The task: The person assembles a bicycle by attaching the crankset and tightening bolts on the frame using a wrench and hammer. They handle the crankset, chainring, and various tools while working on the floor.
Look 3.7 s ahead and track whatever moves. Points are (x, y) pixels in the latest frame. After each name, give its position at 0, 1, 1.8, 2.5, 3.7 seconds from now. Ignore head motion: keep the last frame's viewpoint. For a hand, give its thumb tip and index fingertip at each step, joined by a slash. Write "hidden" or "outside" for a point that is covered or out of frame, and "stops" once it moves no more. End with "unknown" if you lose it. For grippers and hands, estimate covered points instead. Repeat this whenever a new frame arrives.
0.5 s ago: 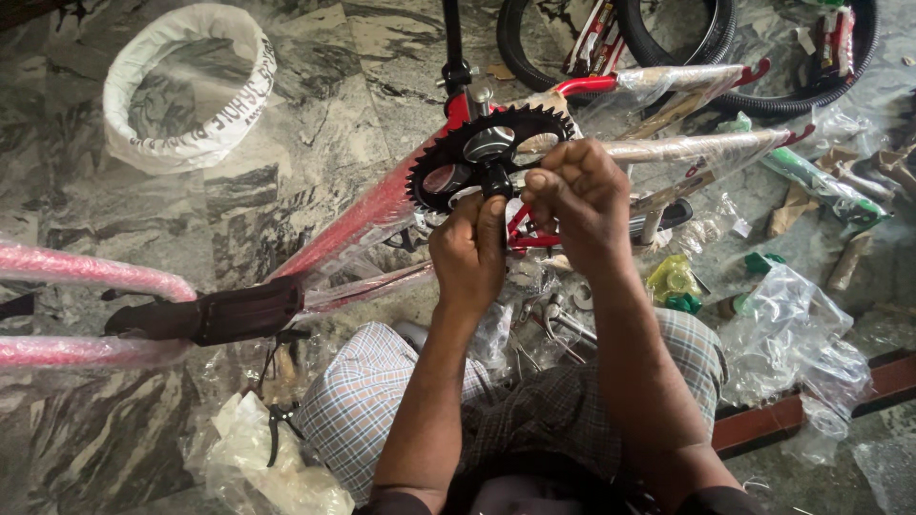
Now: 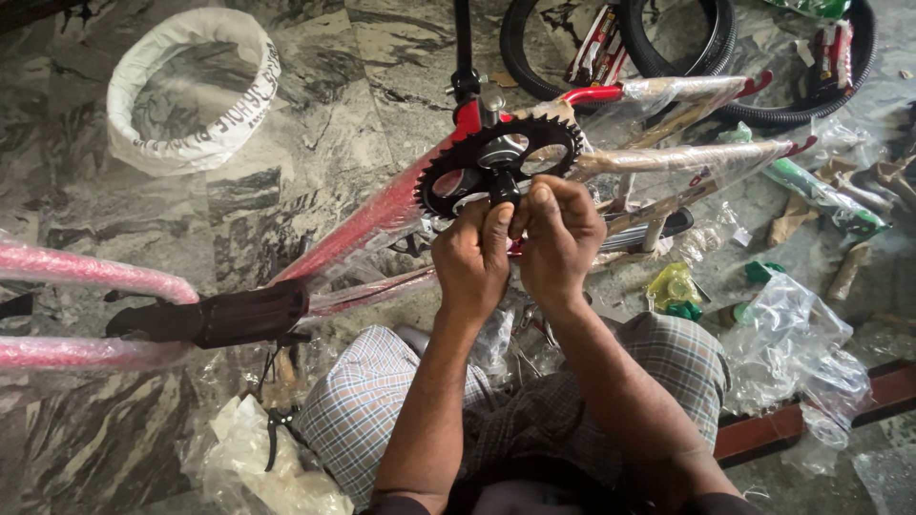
claw hammer: hidden hidden (611, 318) (589, 230) (566, 230)
black crankset with chainring: (498, 164) (485, 155) (494, 152) (495, 157) (482, 215)
left hand: (505, 206)/(501, 207) (501, 242)/(502, 234) (511, 248)/(510, 241) (506, 225)/(512, 236) (488, 235)/(484, 243)
right hand: (544, 192)/(536, 189) (571, 279)/(562, 280) (575, 310)/(575, 308) (601, 255)/(583, 215) (579, 246)/(553, 242)

